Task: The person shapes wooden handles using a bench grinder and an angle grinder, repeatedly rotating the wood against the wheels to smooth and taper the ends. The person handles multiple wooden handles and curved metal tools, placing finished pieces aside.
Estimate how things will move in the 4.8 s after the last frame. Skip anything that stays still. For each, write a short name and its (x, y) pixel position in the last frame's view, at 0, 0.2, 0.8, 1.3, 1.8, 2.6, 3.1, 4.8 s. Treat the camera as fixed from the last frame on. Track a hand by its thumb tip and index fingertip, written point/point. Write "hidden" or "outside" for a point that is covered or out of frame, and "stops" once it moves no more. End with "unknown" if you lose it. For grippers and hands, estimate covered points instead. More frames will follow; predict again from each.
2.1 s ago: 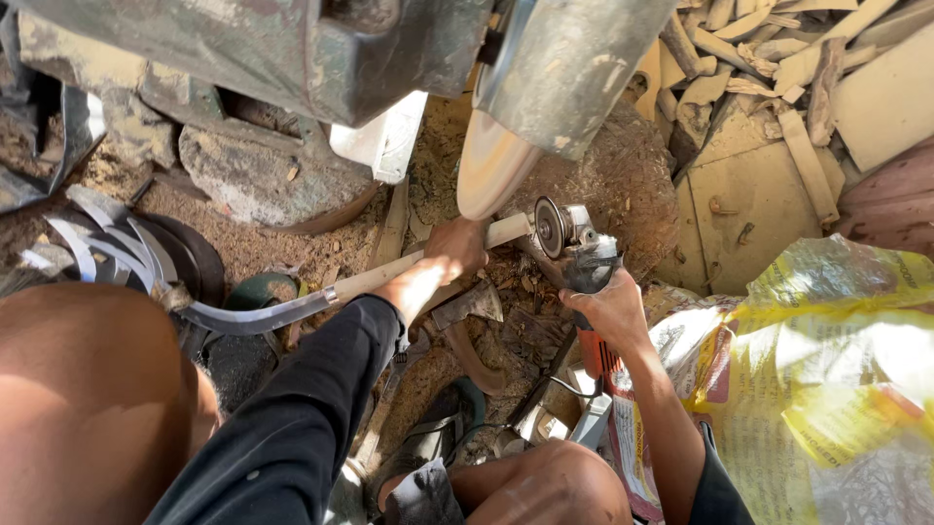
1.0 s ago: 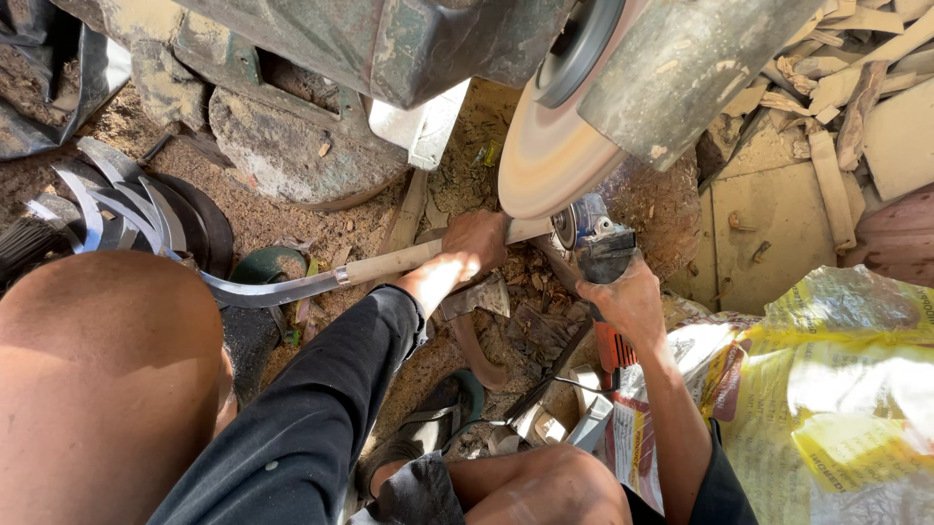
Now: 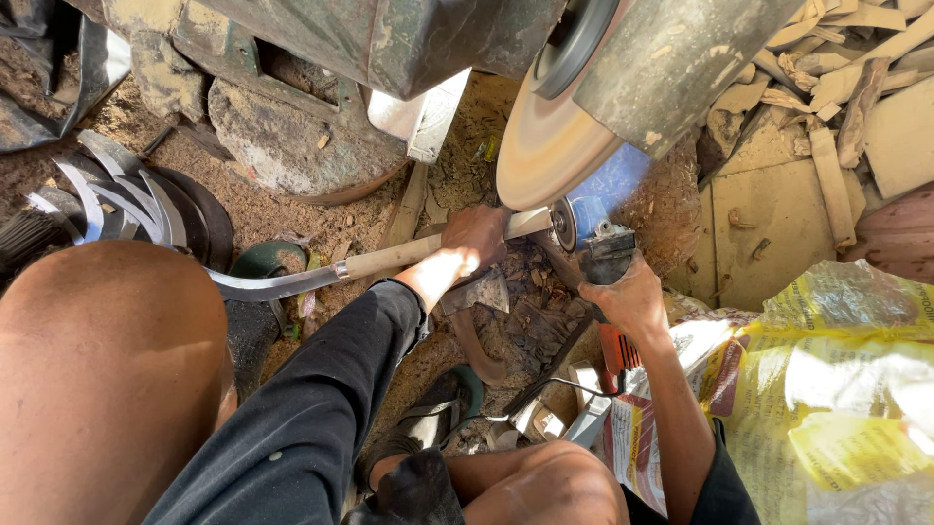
sickle with pale wooden handle (first): (365, 264) (364, 264) (362, 264) (364, 265) (364, 265) (363, 264) (363, 266) (410, 292)
orange and black angle grinder: (610, 279) (610, 279) (608, 277) (607, 272) (609, 271) (608, 270) (607, 267) (652, 465)
left hand: (489, 231)/(500, 229) (486, 234)/(501, 222) (483, 232)/(503, 220) (488, 235)/(506, 220) (486, 236)/(503, 226) (483, 236)/(501, 222) (485, 233)/(504, 222) (521, 412)/(545, 427)
right hand: (584, 288)/(600, 262) (582, 286)/(600, 265) (583, 283)/(601, 256) (582, 279)/(605, 254) (585, 278)/(614, 251) (579, 276)/(612, 251) (581, 275)/(614, 249) (584, 400)/(566, 396)

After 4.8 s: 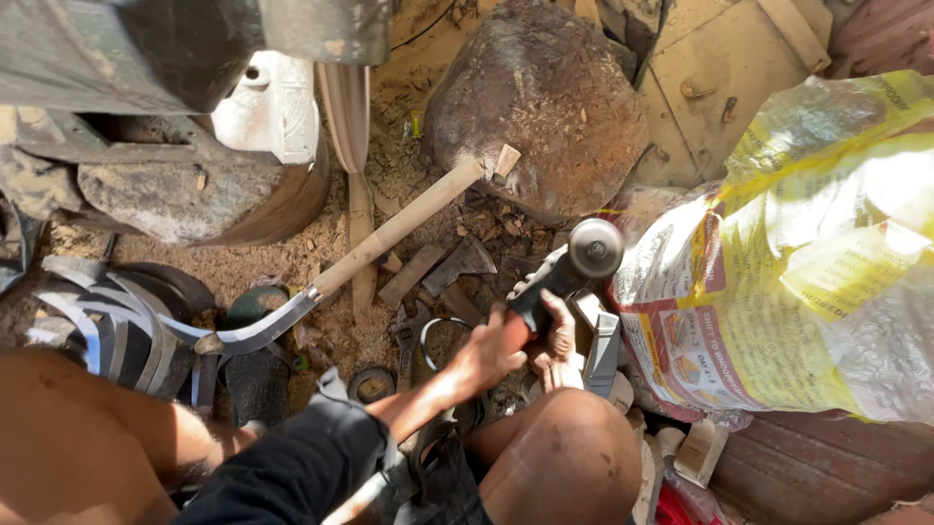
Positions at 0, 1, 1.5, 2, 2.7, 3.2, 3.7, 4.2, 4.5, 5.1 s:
sickle with pale wooden handle (first): (336, 276) (370, 317) (382, 387) (420, 443) (376, 522) (401, 524) outside outside outside outside
orange and black angle grinder: (546, 296) (708, 213) outside stops
left hand: (497, 324)/(531, 327) (467, 276)/(478, 249) (481, 503)/(462, 447) outside/(458, 489) outside outside outside outside outside outside
right hand: (540, 283)/(528, 289) (567, 193)/(622, 184) (552, 487)/(548, 476) (450, 433)/(437, 416) outside outside outside outside outside (587, 439)/(592, 441)

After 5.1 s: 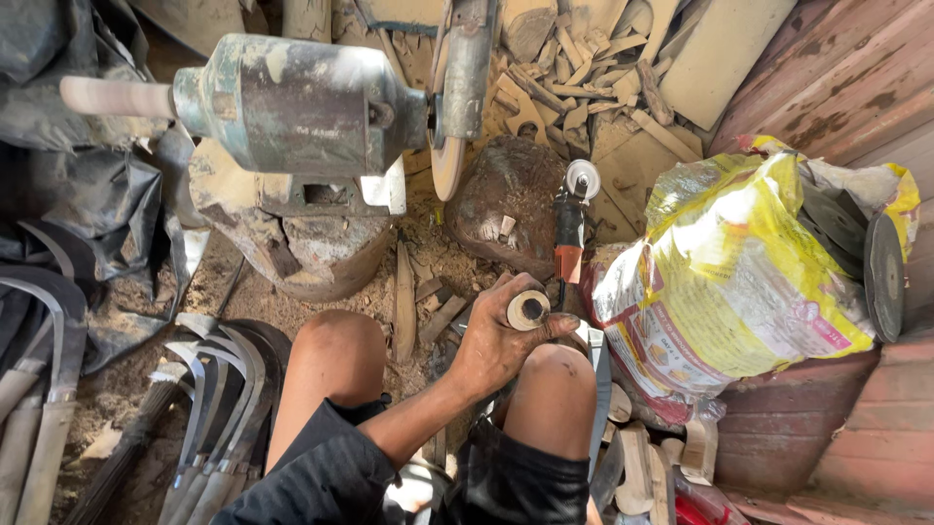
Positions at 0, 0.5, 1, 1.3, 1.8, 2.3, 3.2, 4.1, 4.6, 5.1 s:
sickle with pale wooden handle (first): (522, 311) (608, 241) (603, 194) (601, 190) (604, 193) (604, 193) (608, 206) (632, 350) (635, 316) (650, 285)
left hand: (578, 326)/(540, 319) (547, 267)/(554, 240) (512, 181)/(520, 185) (504, 177)/(506, 182) (499, 175)/(501, 181) (499, 178)/(503, 184) (588, 222)/(584, 202) (550, 219)/(561, 231) (526, 208)/(538, 222) (525, 206)/(539, 214)
right hand: (609, 413)/(612, 425) (639, 219)/(609, 223) (590, 172)/(583, 177) (580, 171)/(577, 180) (578, 173)/(575, 183) (579, 174)/(576, 182) (635, 194)/(613, 189) (642, 350)/(619, 356) (633, 314)/(619, 320) (638, 305)/(646, 283)

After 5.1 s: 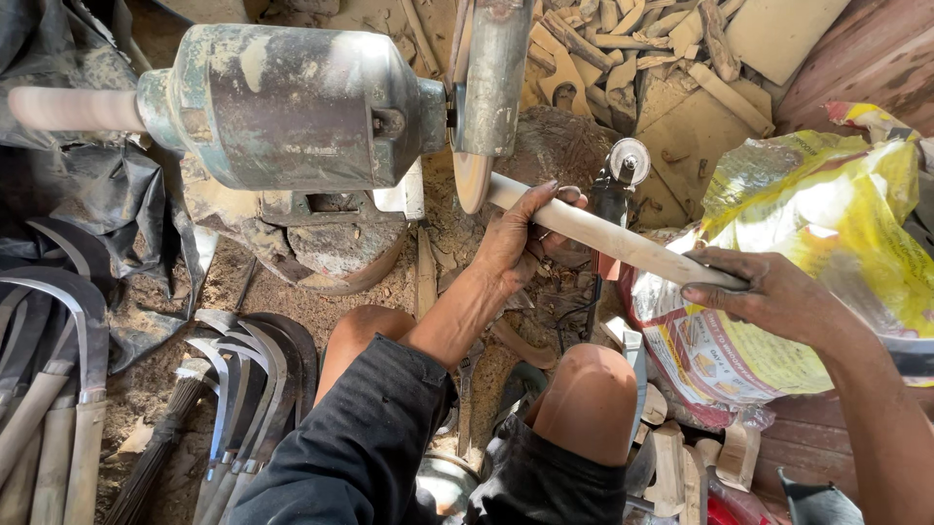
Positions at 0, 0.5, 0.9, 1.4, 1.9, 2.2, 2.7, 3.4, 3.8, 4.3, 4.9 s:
sickle with pale wooden handle (first): (700, 277) (721, 247) (720, 226) (723, 205) (729, 197) (727, 191) (736, 172) (789, 158) (870, 179) outside outside
left hand: (548, 186)/(565, 192) (548, 185)/(568, 188) (547, 180)/(566, 181) (546, 179)/(565, 175) (544, 176)/(561, 174) (542, 177)/(557, 170) (543, 175)/(558, 166) (608, 229)/(608, 184) (669, 369)/(695, 260) (698, 302)/(690, 256) (732, 382)/(743, 334)
right hand: (685, 297)/(694, 266) (695, 274)/(714, 229) (697, 260)/(722, 212) (706, 240)/(733, 196) (709, 230)/(732, 178) (711, 218)/(736, 170) (730, 202)/(748, 158) (823, 177)/(819, 148) (856, 155)/(870, 117) outside (913, 98)/(922, 92)

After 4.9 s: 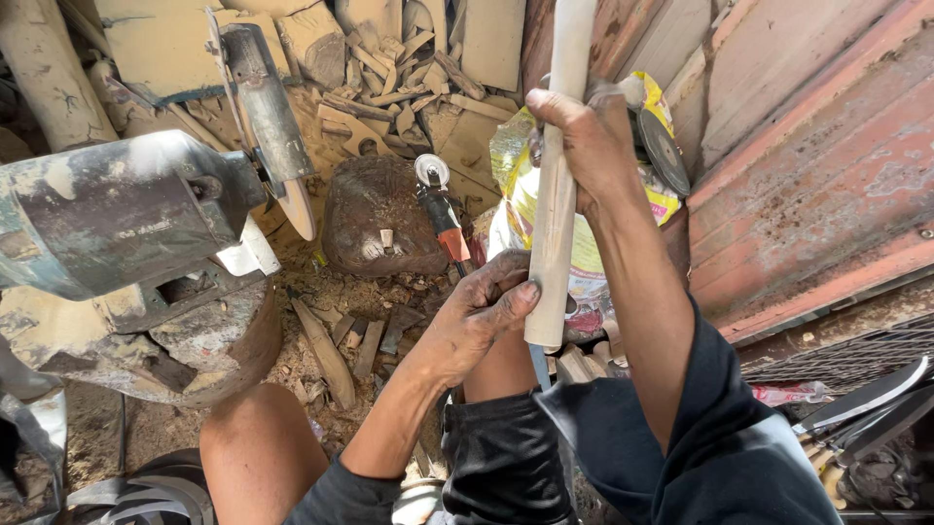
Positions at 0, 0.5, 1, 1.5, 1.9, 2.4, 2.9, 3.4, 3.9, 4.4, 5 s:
sickle with pale wooden handle (first): (568, 80) (549, 107) (544, 168) (550, 155) (566, 143) (570, 138) (531, 172) (501, 208) (474, 253) (432, 297) (315, 365)
left hand: (531, 290)/(545, 267) (531, 282)/(547, 260) (550, 307)/(546, 240) (567, 315)/(569, 280) (567, 310)/(559, 261) (566, 312)/(537, 266) (462, 312)/(454, 270) (471, 307)/(461, 279) (401, 317)/(387, 298) (405, 333)/(397, 291) (241, 456)/(206, 432)
right hand: (533, 97)/(540, 93) (528, 118)/(525, 123) (531, 143)/(524, 150) (573, 133)/(533, 154) (592, 130)/(552, 142) (589, 139)/(552, 147) (498, 180)/(503, 169) (509, 200)/(486, 187) (513, 225)/(499, 228) (460, 276)/(439, 272) (352, 356)/(337, 363)

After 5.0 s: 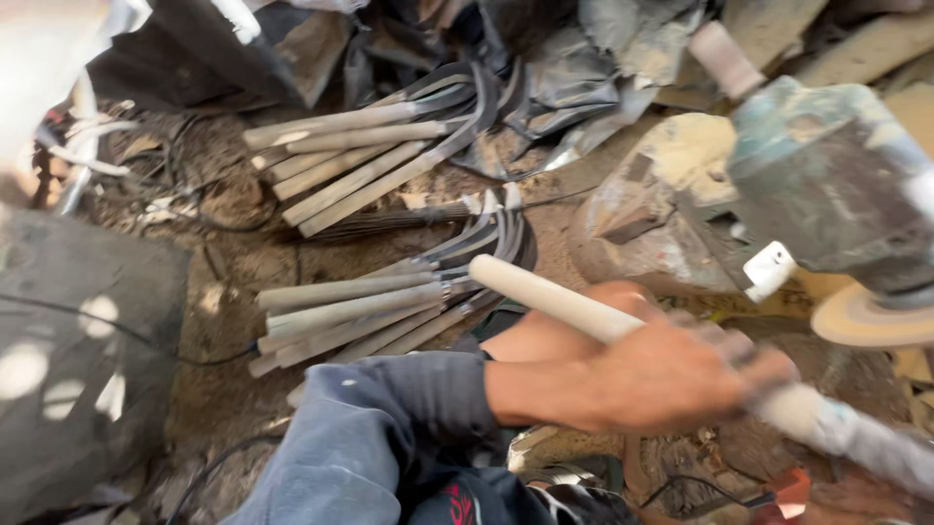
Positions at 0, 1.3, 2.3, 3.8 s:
sickle with pale wooden handle (first): (759, 397) (428, 268) stops
sickle with pale wooden handle (second): (423, 163) (386, 194) (466, 126) outside
left hand: (737, 395)/(770, 364) (374, 220)/(380, 201) (480, 190)/(469, 182) outside
right hand: (778, 440)/(753, 413) (653, 418)/(657, 389) (636, 406)/(629, 395) outside

